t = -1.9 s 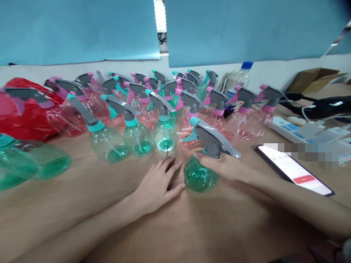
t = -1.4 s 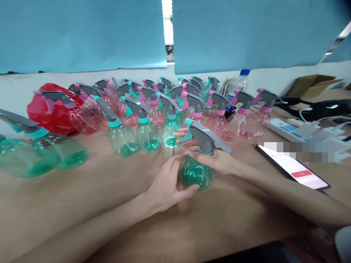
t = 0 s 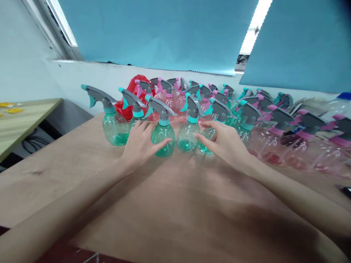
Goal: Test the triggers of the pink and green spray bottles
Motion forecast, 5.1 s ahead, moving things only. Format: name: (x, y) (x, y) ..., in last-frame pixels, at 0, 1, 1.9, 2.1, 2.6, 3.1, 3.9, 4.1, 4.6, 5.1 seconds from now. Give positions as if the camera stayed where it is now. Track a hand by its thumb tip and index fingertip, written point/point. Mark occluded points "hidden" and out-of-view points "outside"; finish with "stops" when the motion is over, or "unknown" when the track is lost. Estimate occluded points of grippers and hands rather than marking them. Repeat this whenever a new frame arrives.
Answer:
green spray bottle: (163, 134) (164, 127) (167, 124) stops
green spray bottle: (189, 132) (189, 132) (278, 179) (298, 181) (308, 183) (318, 178) (321, 173) (314, 175) (309, 174) (308, 175)
left hand: (171, 139)/(161, 126) (172, 135)/(160, 116) (287, 211)/(275, 163) (305, 215)/(288, 164) (309, 217)/(294, 168) (267, 193)/(263, 171) (259, 189)/(256, 172) stops
right hand: (198, 135)/(199, 126) (185, 136)/(193, 122) (307, 202)/(289, 177) (332, 205)/(305, 167) (311, 170)/(297, 156) (311, 164)/(302, 158) (313, 159)/(314, 158) (309, 163)/(299, 148) (299, 160)/(290, 143) (298, 161)/(289, 138)

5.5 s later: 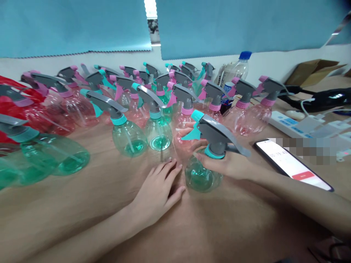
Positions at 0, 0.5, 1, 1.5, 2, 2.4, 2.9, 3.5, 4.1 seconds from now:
right hand: (196, 153)/(182, 136) (200, 155)/(191, 152) (201, 155)/(195, 155) (198, 155)/(187, 154) (196, 156)/(189, 157) (196, 157)/(187, 152) (195, 154)/(190, 153) (196, 156)/(191, 156) (199, 156)/(196, 161)

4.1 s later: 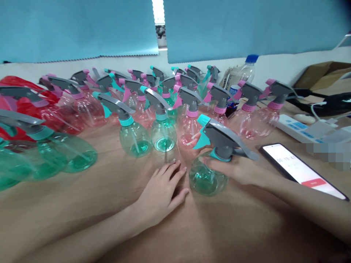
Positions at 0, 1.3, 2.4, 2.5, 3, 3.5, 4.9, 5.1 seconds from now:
right hand: (204, 158)/(201, 163) (202, 158)/(193, 150) (200, 159)/(183, 142) (201, 159)/(187, 151) (202, 154)/(196, 154) (201, 156)/(183, 141) unknown

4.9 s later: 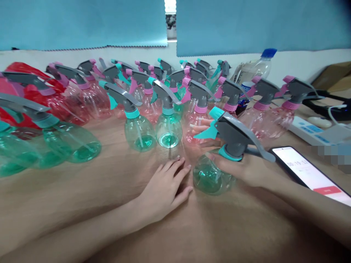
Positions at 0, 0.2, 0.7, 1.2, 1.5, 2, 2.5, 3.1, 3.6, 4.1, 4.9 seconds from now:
green spray bottle: (217, 165) (217, 165) (217, 166) (217, 167) (218, 180) (193, 190) (93, 190) (101, 140) (105, 135) (104, 131) (104, 131)
green spray bottle: (138, 129) (138, 129) (138, 129) (138, 129) (138, 129) (138, 129) (138, 129) (138, 129) (136, 133) (136, 149) (230, 184)
left hand: (190, 188)/(190, 168) (190, 188)/(189, 168) (190, 187)/(190, 167) (190, 185)/(190, 168) (188, 186)/(192, 169) (184, 213)/(180, 173) (110, 196)/(85, 167) (106, 152)/(89, 132) (110, 145)/(89, 130) (107, 168)/(96, 144) (233, 217)/(227, 162)

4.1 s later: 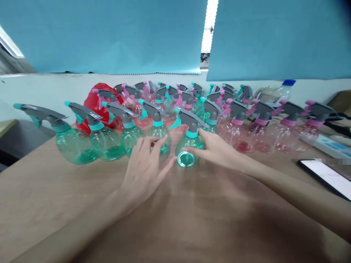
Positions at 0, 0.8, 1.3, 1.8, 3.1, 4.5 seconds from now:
green spray bottle: (190, 145) (277, 178) (280, 168) hidden (262, 159) (260, 160)
left hand: (176, 156)/(167, 138) (282, 207)/(268, 161) (237, 187)/(235, 167) (223, 183)/(222, 167) stops
right hand: (185, 149)/(193, 142) (279, 164)/(268, 139) (275, 154)/(258, 140) unknown

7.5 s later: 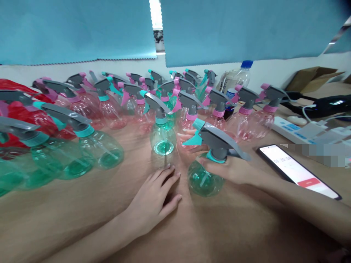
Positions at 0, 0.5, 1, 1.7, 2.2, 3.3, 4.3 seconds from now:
right hand: (201, 159)/(204, 162) (201, 159)/(196, 158) (201, 159)/(198, 160) (200, 158)/(189, 154) (199, 161)/(193, 159) (201, 158)/(197, 155) (202, 159)/(193, 153)

